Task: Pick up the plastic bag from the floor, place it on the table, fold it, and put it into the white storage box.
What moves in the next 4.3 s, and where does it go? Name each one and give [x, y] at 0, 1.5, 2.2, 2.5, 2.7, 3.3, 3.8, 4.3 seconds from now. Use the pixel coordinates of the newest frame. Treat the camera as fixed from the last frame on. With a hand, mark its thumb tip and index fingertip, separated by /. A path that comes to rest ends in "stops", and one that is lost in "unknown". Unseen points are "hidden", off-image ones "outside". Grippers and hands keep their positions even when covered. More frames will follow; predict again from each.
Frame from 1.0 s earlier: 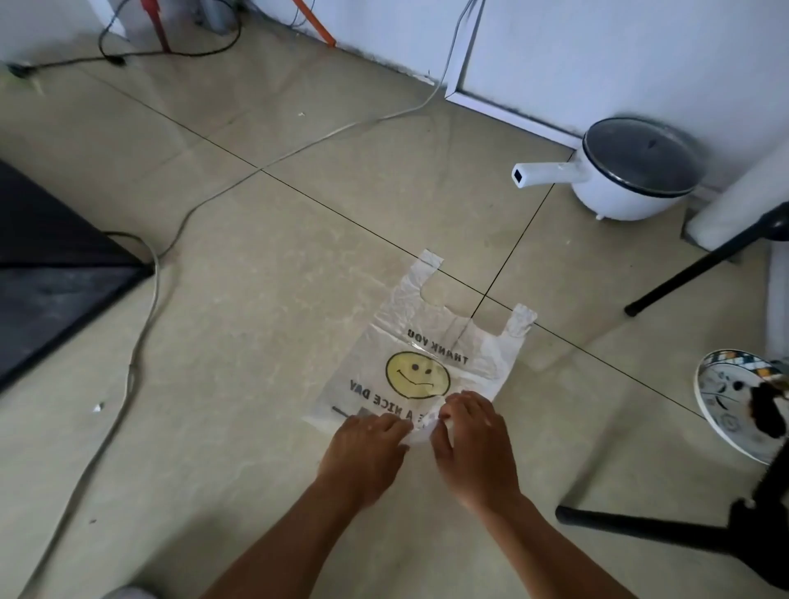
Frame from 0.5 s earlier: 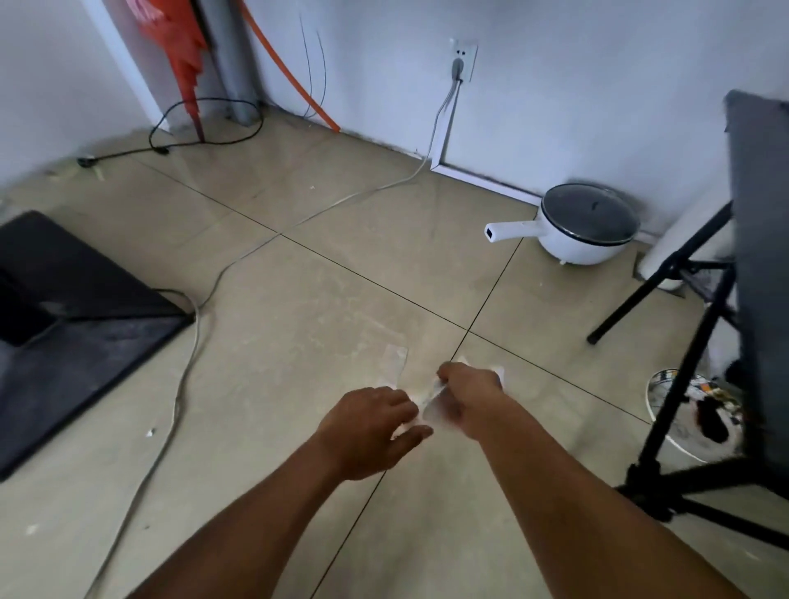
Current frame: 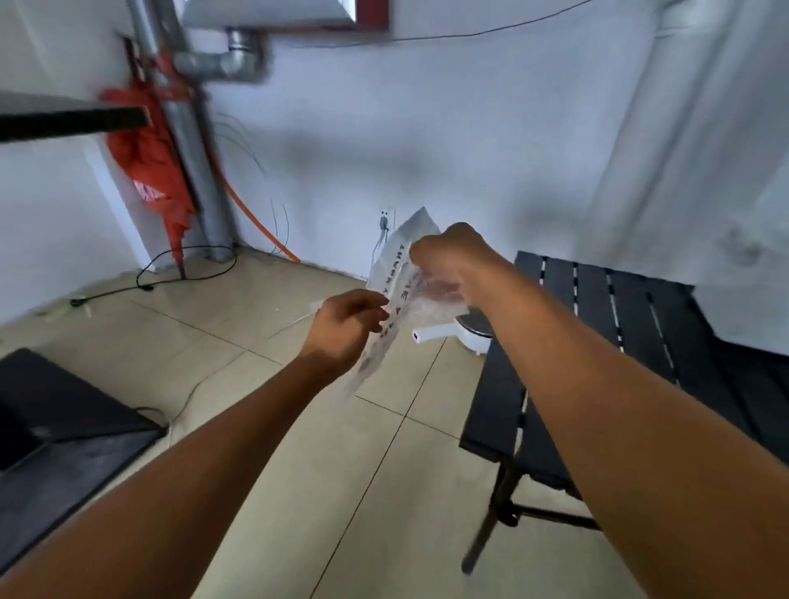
white smiley-face plastic bag: [401, 290] [718, 424] outside [765, 415] [731, 415] [715, 415] [720, 416] [742, 412]
left hand: [374, 316]/[390, 305] [647, 389]/[631, 367] [583, 400]/[605, 341] [645, 397]/[638, 398] [638, 394]/[636, 386] [633, 336]/[623, 361] [628, 346]/[595, 347] [732, 454]/[717, 406]
right hand: [424, 257]/[429, 259] [672, 584]/[647, 463] outside outside outside outside outside outside

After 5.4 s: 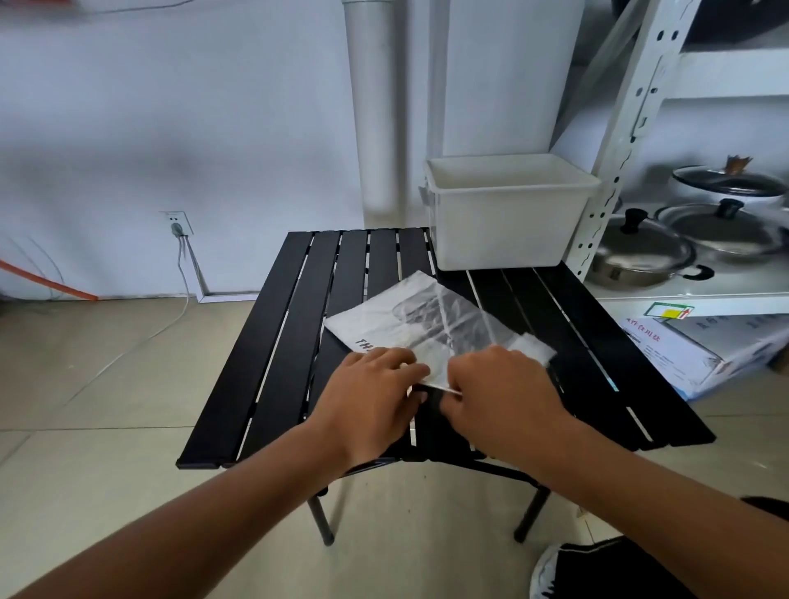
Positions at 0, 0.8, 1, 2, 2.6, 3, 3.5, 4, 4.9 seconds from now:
white smiley-face plastic bag: [432, 331] [402, 325] [399, 330] [392, 331] [397, 339] [398, 341] [404, 316] [433, 277] [506, 157]
left hand: [418, 393]/[429, 369] [341, 337]/[348, 342] [340, 326]/[337, 320] [387, 345]/[388, 317] [363, 347]/[339, 323] [349, 347]/[335, 344] [350, 313]/[347, 318] [370, 273]/[374, 292] [447, 145]/[444, 154]
right hand: [429, 380]/[453, 383] [451, 344]/[455, 355] [454, 333]/[459, 348] [393, 338]/[391, 314] [435, 342]/[447, 311] [442, 346]/[459, 312] [456, 321]/[486, 301] [481, 285]/[485, 292] [562, 152]/[567, 157]

